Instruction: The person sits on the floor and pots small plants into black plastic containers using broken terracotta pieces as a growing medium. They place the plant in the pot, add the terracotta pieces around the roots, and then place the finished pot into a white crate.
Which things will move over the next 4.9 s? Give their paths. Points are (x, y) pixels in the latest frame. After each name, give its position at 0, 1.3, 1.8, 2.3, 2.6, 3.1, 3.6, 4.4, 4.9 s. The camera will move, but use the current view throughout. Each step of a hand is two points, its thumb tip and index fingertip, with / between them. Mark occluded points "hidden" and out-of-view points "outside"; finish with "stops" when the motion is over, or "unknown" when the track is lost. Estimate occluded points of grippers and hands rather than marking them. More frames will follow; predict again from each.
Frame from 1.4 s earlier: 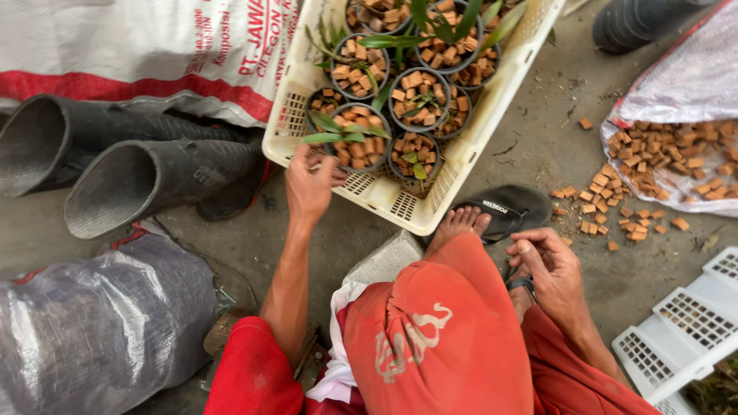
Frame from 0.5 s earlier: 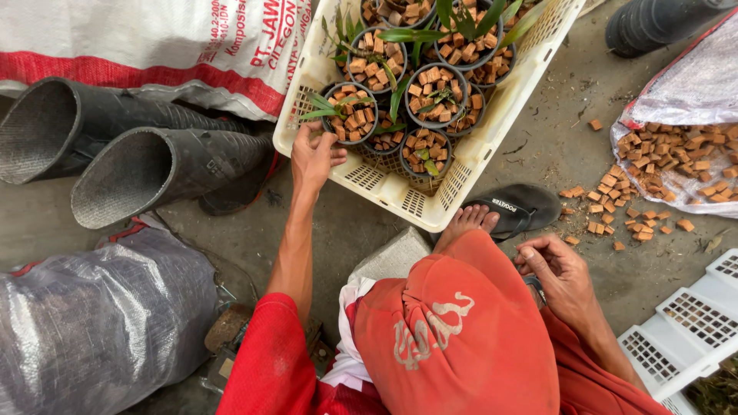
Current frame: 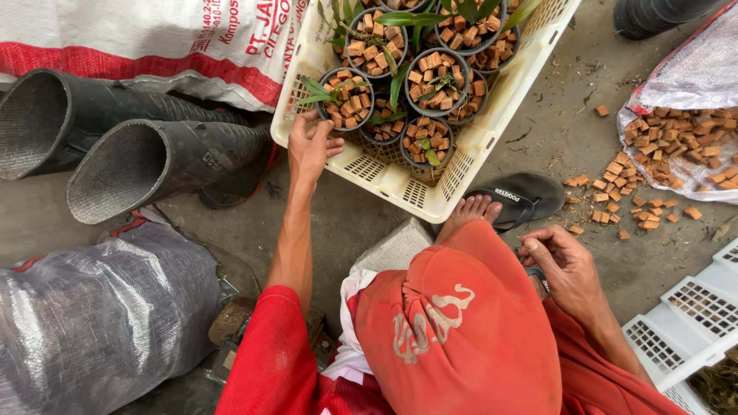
black plastic pot: hidden hidden hidden hidden hidden hidden hidden (717, 40) (635, 179)
black plastic pot: hidden hidden hidden hidden hidden hidden hidden (700, 21) (621, 155)
left hand: (327, 121)/(321, 111) (331, 119)/(326, 109) (330, 121)/(329, 112) (333, 119)/(326, 109) (332, 118)/(326, 112) (334, 116)/(324, 113) (621, 82)/(613, 60) (704, 23)/outside (623, 142)/(595, 129)
right hand: (532, 243)/(525, 241) (532, 243)/(527, 241) (533, 242)/(527, 240) (534, 241)/(528, 239) (533, 241)/(528, 239) (534, 242)/(528, 239) (540, 233)/(538, 234) (673, 191)/(665, 184) (657, 190)/(660, 189)

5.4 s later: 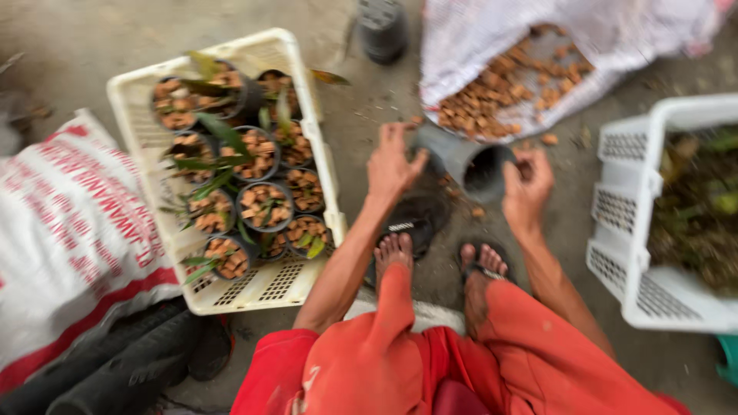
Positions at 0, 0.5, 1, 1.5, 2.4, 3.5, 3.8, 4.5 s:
black plastic pot: (482, 169) (494, 190) (451, 196) (465, 147) (472, 134) (432, 166) (446, 164) (448, 165)
black plastic pot: (432, 145) (433, 162) (369, 111) (382, 102) stops
handful of terracotta pieces: hidden hidden hidden hidden (486, 96) (439, 167) stops
left hand: (427, 153)/(411, 127) (440, 184)/(422, 151) (360, 134)/(346, 128) (440, 161)/(431, 144) (443, 150)/(429, 141) (398, 173)/(388, 157) (416, 170)/(406, 156) (417, 172)/(404, 162)
right hand: (508, 164)/(515, 163) (518, 183)/(527, 186) (470, 190)/(476, 186) (484, 141)/(484, 145) (457, 65)/(471, 48) (445, 160)/(438, 151) (469, 193)/(460, 188) (491, 208)/(495, 193)

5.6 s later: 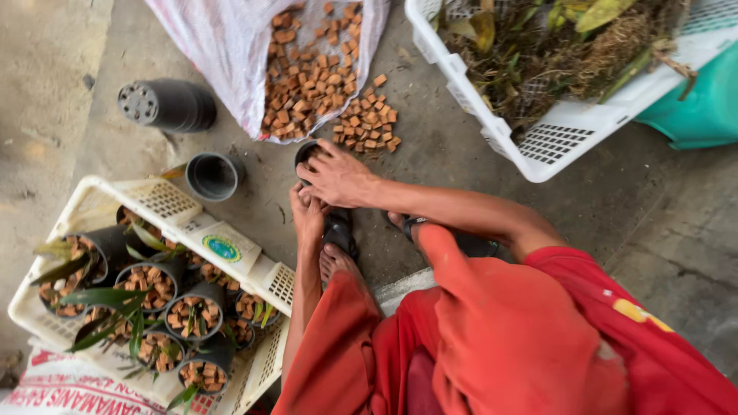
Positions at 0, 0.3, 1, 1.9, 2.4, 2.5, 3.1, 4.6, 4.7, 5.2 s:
small plant with leaves and tangled roots: (507, 63) (507, 63) (544, 46) (356, 131) (355, 159) (354, 167) (346, 295) (371, 192) (376, 195) (353, 231)
left hand: (316, 190)/(305, 181) (317, 187)/(321, 190) (344, 178)/(345, 165) (329, 196)/(310, 132) (344, 205)/(317, 159) (341, 203)/(326, 183) (347, 241)/(375, 244) (351, 229)/(323, 224) (337, 241)/(332, 242) (234, 246)/(297, 205)
right hand: (301, 197)/(304, 176) (364, 130)/(372, 124) (595, 64)/(595, 59) (378, 137)/(369, 102) (373, 175)/(363, 150) (368, 189)/(358, 168) (395, 340)/(358, 343) (378, 217)/(366, 196) (389, 212)/(372, 188) (381, 242)/(375, 233)

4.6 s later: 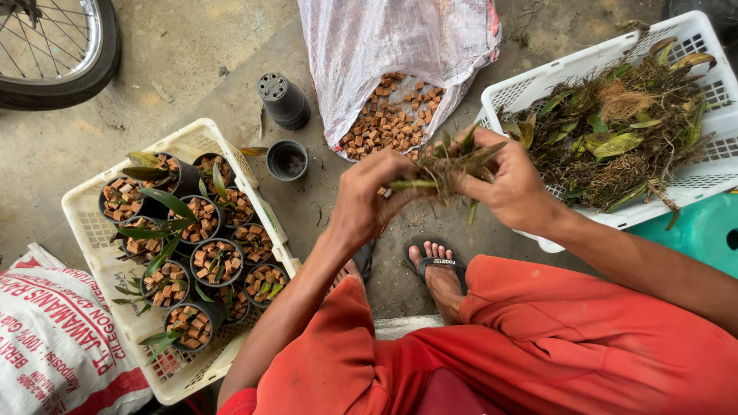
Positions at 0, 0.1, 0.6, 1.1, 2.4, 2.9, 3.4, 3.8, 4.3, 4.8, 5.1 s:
small plant with leaves and tangled roots: (442, 171) (443, 175) (428, 179) (438, 189) (443, 179) (428, 230) (412, 291) (407, 317) (433, 189) (417, 205) (409, 203)
left hand: (421, 186)/(409, 170) (406, 193)/(411, 182) (360, 148)/(399, 150) (433, 208)/(432, 167) (441, 188)/(428, 185) (430, 207)/(444, 207) (436, 275)/(441, 288) (428, 309)/(430, 319) (428, 202)/(417, 178) (415, 196)/(431, 203) (410, 201)/(431, 205)
right hand: (445, 179)/(444, 162) (452, 181)/(448, 161) (449, 183)/(453, 169) (449, 204)/(450, 176) (451, 190)/(457, 163) (451, 229)/(452, 220) (458, 327)/(450, 306) (456, 354)/(440, 326) (456, 170)/(450, 160) (461, 206)/(460, 177) (452, 212)/(445, 201)

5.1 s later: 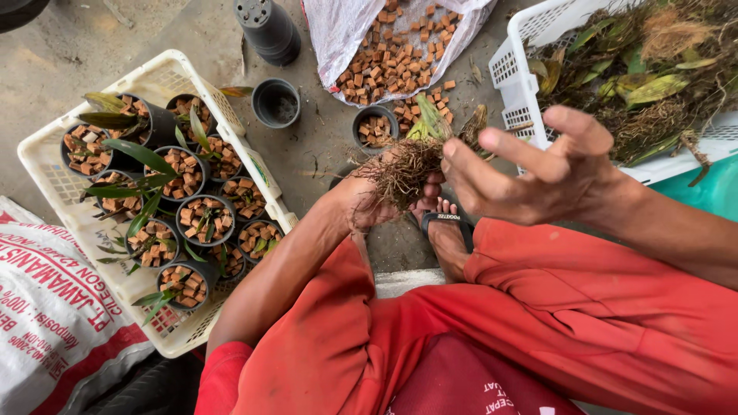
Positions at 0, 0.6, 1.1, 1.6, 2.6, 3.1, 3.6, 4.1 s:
small plant with leaves and tangled roots: (415, 157) (413, 153) (425, 169) (443, 220) (421, 144) (408, 182) (415, 167) (439, 155)
left hand: (415, 154)/(439, 158) (412, 144)/(428, 148) (427, 171)/(437, 161) (419, 200)/(426, 195) (367, 103)/(429, 121) (412, 204)/(408, 168) (414, 193)/(405, 165) (421, 144)/(435, 134)
right hand: (467, 171)/(461, 159) (459, 160)/(458, 143) (448, 187)/(453, 165) (446, 215)/(438, 221) (466, 151)/(457, 150) (433, 195)/(439, 183) (442, 186)/(441, 176) (447, 153)/(455, 160)

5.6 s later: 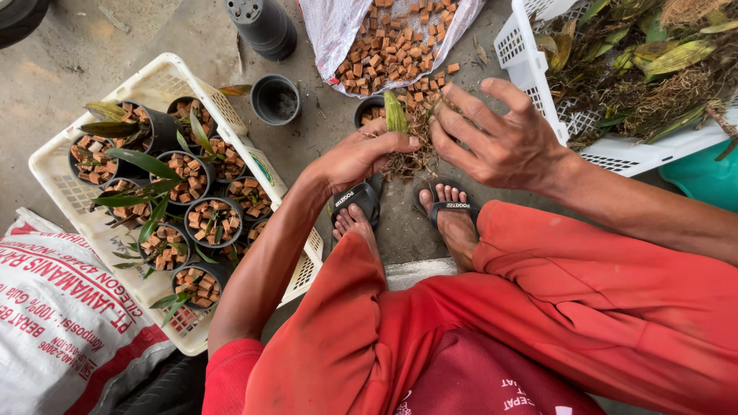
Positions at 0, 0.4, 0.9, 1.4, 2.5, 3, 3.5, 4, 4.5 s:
small plant with leaves and tangled roots: (409, 133) (416, 126) (427, 197) (430, 190) (380, 111) (420, 80) (397, 113) (390, 128) (375, 125)
left hand: (410, 140)/(419, 132) (419, 141)/(413, 121) (400, 181)/(407, 175) (411, 201)/(411, 186) (393, 145)/(377, 100) (403, 141)/(376, 67) (399, 134)/(379, 99) (396, 148)/(383, 112) (377, 127)/(360, 117)
right hand: (446, 132)/(443, 122) (442, 134)/(447, 116) (441, 193)/(435, 195) (451, 204)/(452, 204) (570, 72)/(588, 45) (410, 95)/(415, 73) (396, 131)/(404, 91) (402, 135)/(399, 108) (396, 142)/(393, 114)

